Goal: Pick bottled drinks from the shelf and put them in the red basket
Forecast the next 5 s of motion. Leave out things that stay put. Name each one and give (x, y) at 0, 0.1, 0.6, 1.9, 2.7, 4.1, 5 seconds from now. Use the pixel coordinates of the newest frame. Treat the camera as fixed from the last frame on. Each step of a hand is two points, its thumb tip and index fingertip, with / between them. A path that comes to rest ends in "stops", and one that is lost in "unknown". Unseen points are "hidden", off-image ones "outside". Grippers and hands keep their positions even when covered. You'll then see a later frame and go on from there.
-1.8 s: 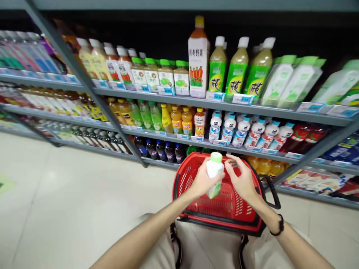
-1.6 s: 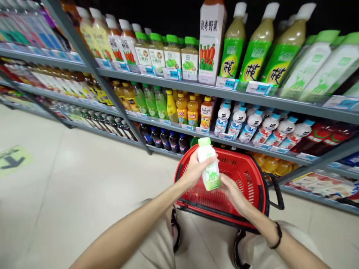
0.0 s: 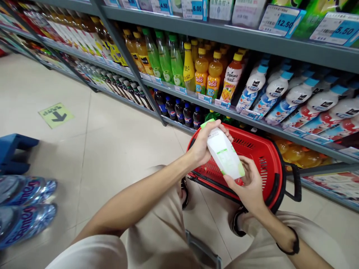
white drink bottle with green cap: (224, 152) (223, 152) (223, 149) (224, 149) (227, 151) (225, 155) (227, 161)
left hand: (223, 120)/(224, 132) (221, 119)/(222, 131) (221, 120)/(221, 127) (222, 125)/(218, 128) (224, 124)/(222, 128) (224, 127)/(219, 136) (225, 130)/(220, 138)
right hand: (224, 176)/(237, 159) (223, 176)/(237, 156) (235, 169)/(238, 157) (231, 172)/(239, 154) (245, 156)/(230, 160) (223, 176)/(224, 167) (241, 164)/(223, 188)

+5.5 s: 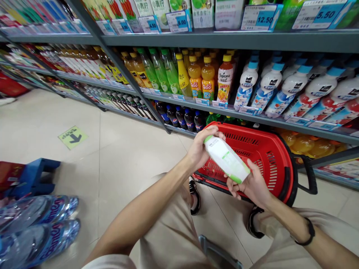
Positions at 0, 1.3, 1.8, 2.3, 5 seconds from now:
white drink bottle with green cap: (226, 158) (233, 152) (248, 157) (247, 156) (251, 157)
left hand: (219, 129)/(217, 133) (242, 148)/(233, 142) (249, 159)/(246, 153) (246, 156)/(245, 151) unknown
right hand: (243, 160)/(226, 177) (230, 178)/(235, 175) (244, 204)/(243, 193) (243, 203)/(245, 193) (234, 191)/(234, 190)

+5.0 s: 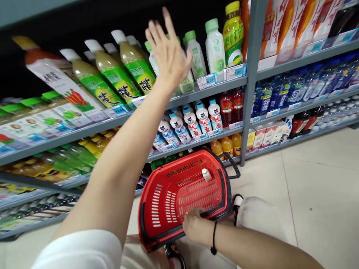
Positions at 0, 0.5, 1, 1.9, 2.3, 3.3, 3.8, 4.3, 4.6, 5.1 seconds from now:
white drink bottle with green cap: (185, 76) (184, 61) (168, 188) (153, 188) (155, 193) (156, 186) (157, 181) (156, 180) (159, 182) (162, 181)
left hand: (193, 49)/(168, 19) (195, 66)/(176, 29) (153, 171)/(150, 163) (131, 194)/(138, 178) (130, 199)/(139, 179) (134, 190)/(139, 175) (135, 188)/(142, 176) (133, 185)/(141, 175) (134, 185)/(143, 177) (141, 196)/(143, 179)
right hand: (187, 228)/(188, 227) (189, 229)/(191, 226) (173, 193)/(177, 197) (143, 222)/(155, 206) (142, 224)/(157, 209) (149, 208)/(163, 189) (153, 187)/(158, 198) (150, 194)/(161, 191) (154, 190)/(162, 193) (163, 177)/(161, 199)

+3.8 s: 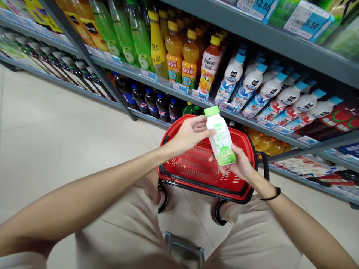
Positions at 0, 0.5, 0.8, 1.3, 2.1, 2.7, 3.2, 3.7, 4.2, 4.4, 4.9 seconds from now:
white drink bottle with green cap: (220, 137) (218, 134) (219, 138) (228, 142) (223, 138) (214, 140) (218, 137) (215, 137) (220, 136) (217, 135) (216, 138)
left hand: (220, 133)/(217, 121) (220, 127)/(215, 120) (219, 128)/(214, 122) (227, 147)/(222, 127) (220, 136)/(218, 127) (219, 147)/(212, 120) (221, 147)/(215, 133) (221, 146)/(215, 127) (221, 130)/(217, 121) (221, 130)/(215, 122) (220, 131)/(212, 128)
right hand: (229, 144)/(213, 153) (222, 148)/(218, 149) (227, 146)/(219, 151) (239, 140)/(219, 158) (235, 144)/(221, 146) (228, 151)/(213, 160) (218, 157)/(226, 143) (216, 157)/(221, 145) (233, 142)/(214, 154) (225, 151)/(216, 154) (219, 154)/(219, 156)

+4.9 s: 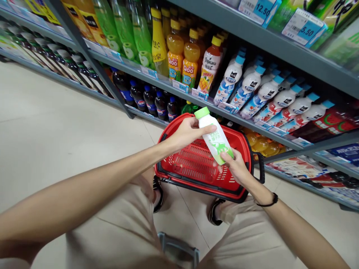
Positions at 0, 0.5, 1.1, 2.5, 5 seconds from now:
white drink bottle with green cap: (215, 137) (217, 139) (217, 144) (215, 153) (217, 154)
left hand: (219, 129)/(211, 126) (222, 142)/(218, 132) (220, 131)/(217, 133) (211, 132)/(197, 146) outside
right hand: (218, 152)/(217, 154) (230, 145)/(212, 154) (228, 145)/(212, 169) (221, 149)/(209, 164) (207, 187)/(207, 186)

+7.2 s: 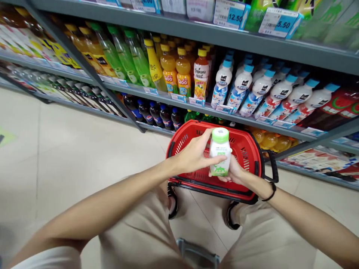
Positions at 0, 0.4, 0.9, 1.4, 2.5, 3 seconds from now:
left hand: (225, 159)/(221, 135) (232, 169)/(229, 138) (227, 162)/(222, 134) (229, 165)/(218, 140) stops

